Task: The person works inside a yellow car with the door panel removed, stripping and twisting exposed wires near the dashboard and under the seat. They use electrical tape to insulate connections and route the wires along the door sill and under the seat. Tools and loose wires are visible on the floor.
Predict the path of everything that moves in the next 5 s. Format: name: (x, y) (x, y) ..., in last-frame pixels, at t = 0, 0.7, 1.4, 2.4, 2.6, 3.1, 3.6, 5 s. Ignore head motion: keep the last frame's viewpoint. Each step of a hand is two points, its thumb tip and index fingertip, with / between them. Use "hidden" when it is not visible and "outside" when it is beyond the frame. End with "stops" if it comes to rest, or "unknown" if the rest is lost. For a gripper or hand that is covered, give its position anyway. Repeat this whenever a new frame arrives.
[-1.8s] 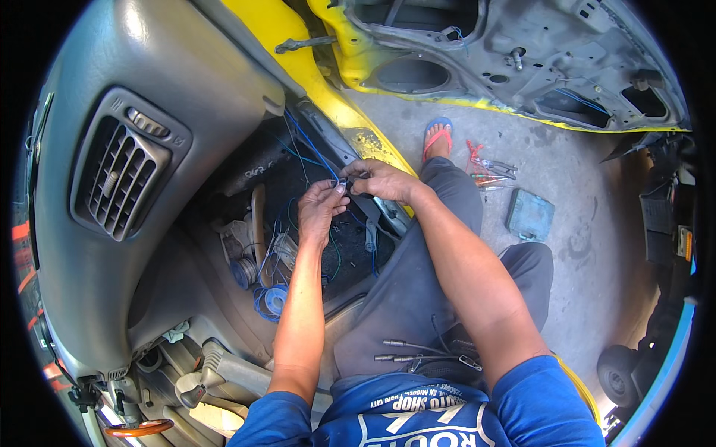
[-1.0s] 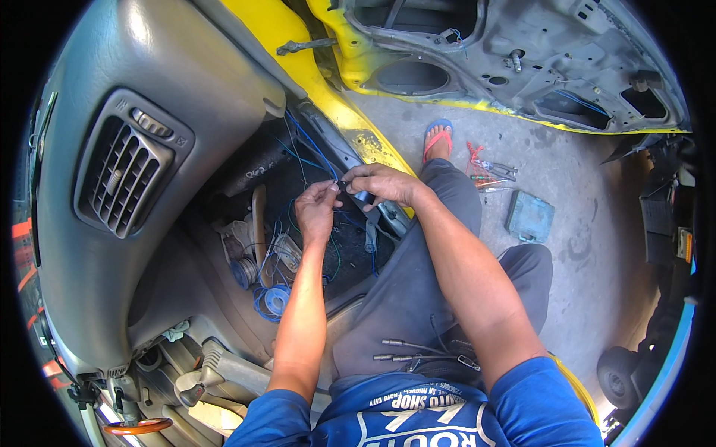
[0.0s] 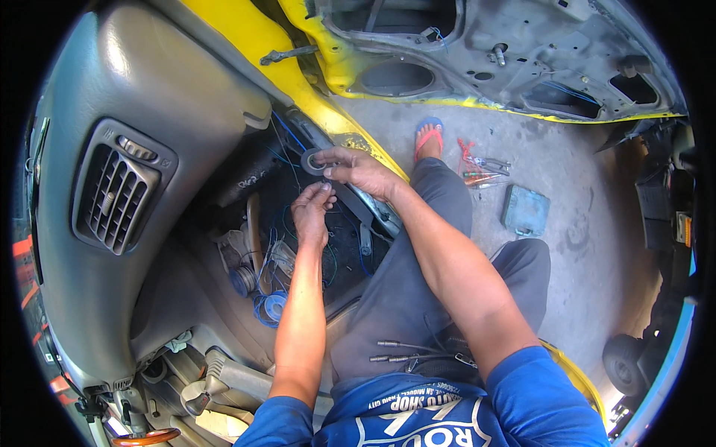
black electrical tape roll: (315, 161) (314, 162) (341, 168) (320, 184) (322, 184) (325, 182) (332, 181) (329, 187)
blue wire bundle: (328, 183) (325, 184) (323, 175) (321, 193) (318, 193) (318, 190) (316, 191) (310, 189)
left hand: (326, 185)/(329, 184) (333, 183)/(337, 182) (316, 182)/(323, 182) (324, 194)/(324, 191) (326, 193)/(331, 190) (314, 194)/(321, 192) (312, 196)/(311, 198) (306, 194)/(308, 197)
right hand: (323, 177)/(313, 160) (314, 175)/(312, 165) (341, 186)/(326, 159) (330, 196)/(317, 185) (299, 191)/(306, 181) (324, 196)/(312, 180) (330, 194)/(326, 183) (324, 186)/(319, 181)

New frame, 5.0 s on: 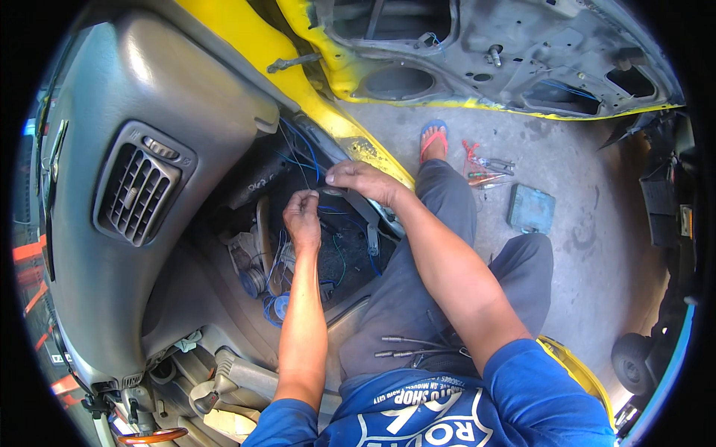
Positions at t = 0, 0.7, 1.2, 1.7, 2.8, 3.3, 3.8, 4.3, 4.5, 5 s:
black electrical tape roll: (336, 186) (335, 184) (335, 183) (347, 181) (346, 195) (328, 199) (333, 186) (337, 176) (335, 181) (340, 161)
blue wire bundle: (318, 188) (322, 183) (325, 189) (333, 181) (338, 173) (333, 178) (338, 176) (332, 173) (328, 176) (321, 171)
left hand: (314, 192)/(316, 195) (329, 186)/(325, 188) (323, 191)/(327, 191) (328, 182)/(325, 180) (327, 166)/(334, 169) (322, 173)/(326, 171) (331, 184)/(335, 168) (328, 179)/(330, 172) (328, 183)/(328, 175) (319, 171)/(315, 169)
right hand: (331, 184)/(326, 179) (307, 162)/(328, 150) (323, 191)/(325, 182) (339, 186)/(339, 178) (354, 208)/(341, 186) (341, 187)/(342, 180) (343, 184)/(346, 178) (336, 154)/(339, 176) (324, 169)/(332, 177) (346, 167)/(345, 157)

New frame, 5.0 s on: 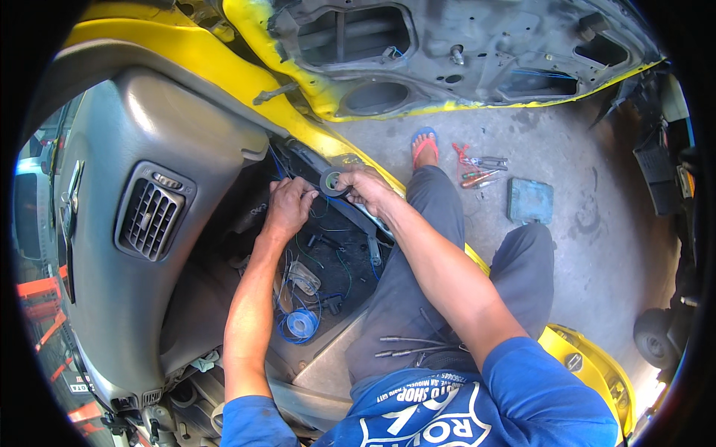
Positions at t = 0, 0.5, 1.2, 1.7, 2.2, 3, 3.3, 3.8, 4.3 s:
black electrical tape roll: (332, 182) (315, 208) (323, 209) (318, 184) (324, 176) (321, 203) (317, 190) (317, 178) (316, 173)
left hand: (314, 193)/(309, 192) (304, 190)/(302, 188) (309, 198)/(303, 194) (321, 205)/(305, 194) (322, 194)/(324, 176) (319, 220)/(318, 171) (315, 210)/(311, 181) (323, 179)/(324, 173) (313, 170)/(312, 159)
right hand: (338, 187)/(337, 178) (340, 227)/(328, 217) (324, 198)/(326, 192) (326, 197)/(328, 195) (333, 190)/(332, 191) (330, 190)/(328, 191) (328, 194)/(327, 195) (326, 200)/(326, 201) (329, 188)/(329, 193)

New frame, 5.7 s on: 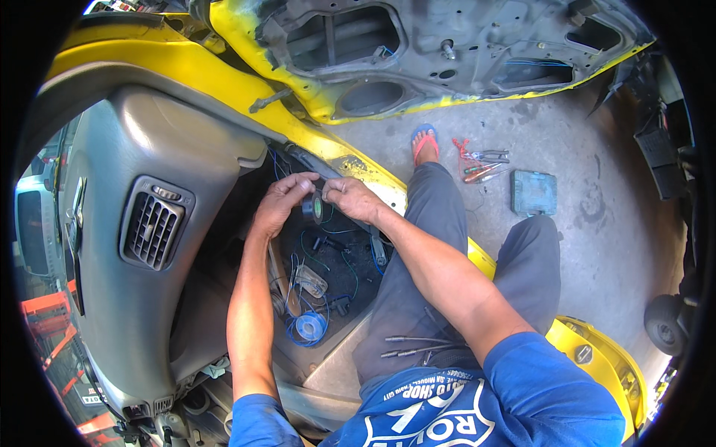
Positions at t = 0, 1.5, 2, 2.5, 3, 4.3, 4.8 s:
black electrical tape roll: (312, 208) (319, 208) (322, 210) (314, 198) hidden (551, 233) (511, 240)
blue wire bundle: (319, 191) (320, 194) (318, 197) (306, 196) (312, 194) (295, 214) (320, 245)
left hand: (308, 182)/(315, 181) (323, 215)/(318, 189) (317, 203)/(309, 199) (305, 191)/(302, 194) (309, 189)/(306, 193) (277, 207)/(274, 201) (295, 186)/(284, 172)
right hand: (326, 197)/(324, 199) (328, 193)/(327, 196) (325, 190)/(326, 183) (310, 190)/(306, 191) (308, 195)/(307, 207) (566, 216)/(549, 214) (519, 224)/(506, 224)

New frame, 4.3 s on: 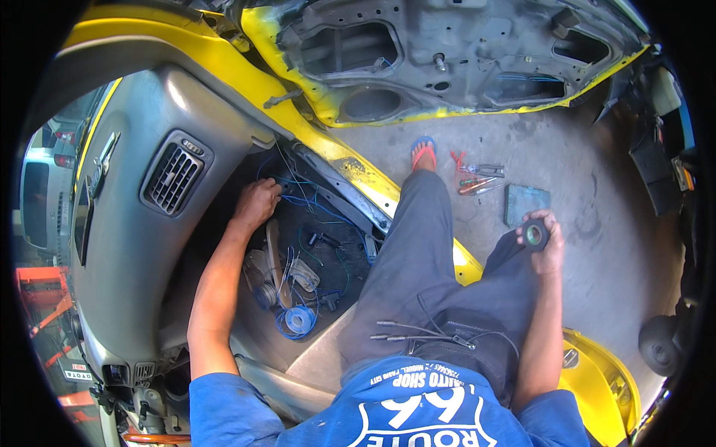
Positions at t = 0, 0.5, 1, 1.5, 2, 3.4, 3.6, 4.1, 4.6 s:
black electrical tape roll: (535, 235) (496, 243) (500, 242) (417, 193) (320, 200) (315, 203) (311, 206) (305, 209) (299, 204)
blue wire bundle: (294, 199) (309, 217) stops
green and white spliced wire: (286, 173) (293, 173) (306, 200) (306, 203) (307, 208) (296, 212) stops
left hand: (279, 197)/(277, 192) (297, 181)/(288, 168) (305, 205)/(309, 201) (307, 205)/(309, 196) (308, 212)/(310, 207) (294, 213)/(298, 211) stops
right hand: (550, 218)/(534, 217) (505, 228)/(492, 227) (509, 227)/(496, 228) (417, 179)/(407, 177) (315, 219)/(325, 203) (299, 206)/(308, 207) (299, 211)/(305, 208) stops

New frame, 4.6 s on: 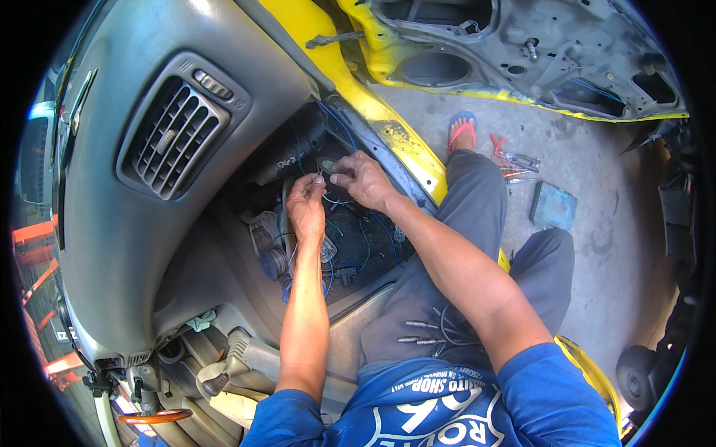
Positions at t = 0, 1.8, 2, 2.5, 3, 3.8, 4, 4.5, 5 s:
black electrical tape roll: (329, 167) hidden (312, 146) (332, 176) (332, 169) (318, 160) (314, 161) (320, 164) (335, 168)
green and white spliced wire: (320, 178) (322, 176) (312, 166) (315, 170) (324, 172) (327, 172) (322, 176) stops
left hand: (320, 179)/(319, 176) (327, 177)/(323, 175) (310, 166)/(309, 167) (309, 167)/(313, 168) (325, 175)/(324, 174) (325, 175)/(322, 164) (321, 177)/(312, 162) (311, 173)/(305, 162) (315, 176)/(310, 166)
right hand: (334, 180)/(334, 170) (317, 166)/(320, 157) (314, 153)/(313, 150) (340, 189)/(337, 178) (332, 165)/(328, 166) (327, 158)/(332, 161) (318, 150)/(325, 140) (328, 176)/(330, 157) (342, 185)/(343, 174)

